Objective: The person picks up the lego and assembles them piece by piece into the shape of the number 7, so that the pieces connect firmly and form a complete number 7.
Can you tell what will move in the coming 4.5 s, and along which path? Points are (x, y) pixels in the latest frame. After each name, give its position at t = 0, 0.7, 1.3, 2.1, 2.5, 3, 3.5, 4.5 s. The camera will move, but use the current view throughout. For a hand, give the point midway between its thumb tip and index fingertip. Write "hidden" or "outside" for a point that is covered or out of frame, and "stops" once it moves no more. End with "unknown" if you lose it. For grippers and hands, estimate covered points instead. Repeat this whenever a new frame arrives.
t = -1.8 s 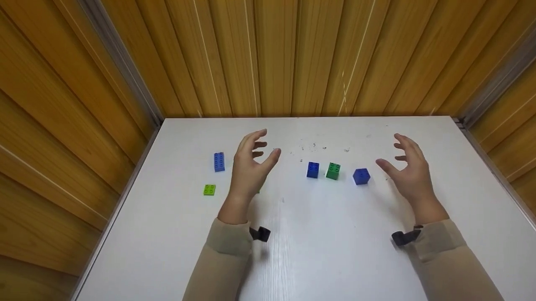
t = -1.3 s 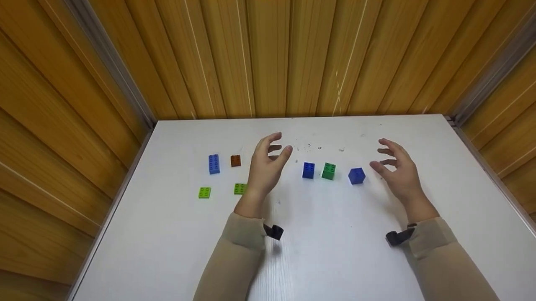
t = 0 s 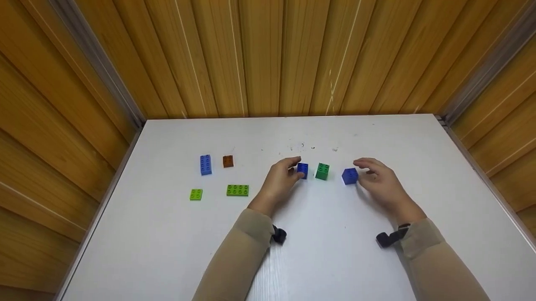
dark blue square brick: (303, 171) (303, 172) (304, 179) (312, 198) (314, 201) (314, 201) (314, 203) (314, 206)
dark blue square brick: (350, 176) (350, 176) (350, 175) (342, 171) (334, 176) (327, 182) (320, 189) (315, 193)
left hand: (306, 169) (304, 172) (305, 179) (313, 198) (315, 202) stops
right hand: (362, 173) (358, 177) (357, 175) (350, 171) (341, 177) (335, 184) (327, 192) (322, 195)

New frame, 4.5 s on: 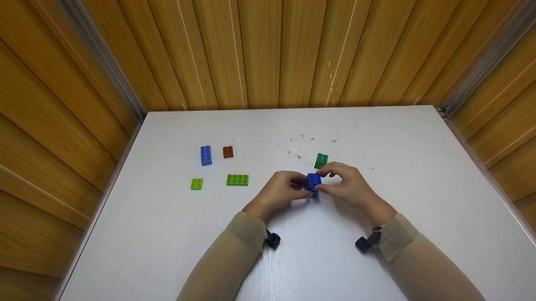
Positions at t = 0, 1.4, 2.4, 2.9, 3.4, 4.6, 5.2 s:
right hand: (320, 184) (320, 187) (325, 176) (331, 162) stops

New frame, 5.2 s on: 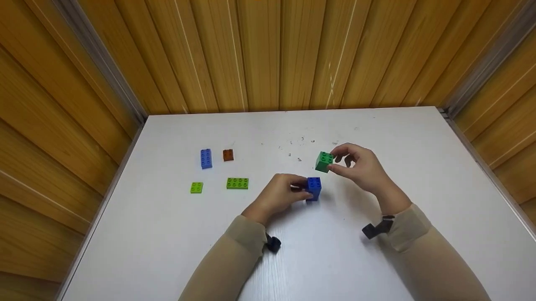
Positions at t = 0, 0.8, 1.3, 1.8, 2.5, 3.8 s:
dark green square brick: (324, 161) (317, 174) (315, 177) stops
left hand: (317, 192) (317, 193) (317, 193) (316, 193) (317, 192) (247, 170)
right hand: (333, 164) (327, 177) (325, 180) (321, 179) stops

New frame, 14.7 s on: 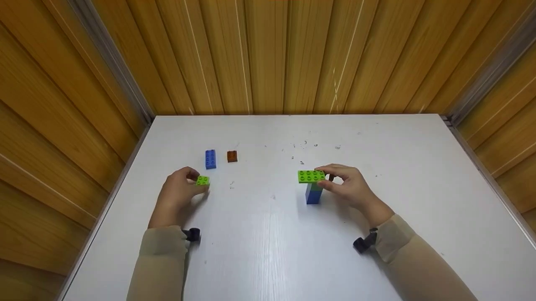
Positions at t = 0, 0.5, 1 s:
small lime green square plate: (203, 181) (225, 169) (252, 155)
left hand: (208, 185) (230, 173) (258, 160)

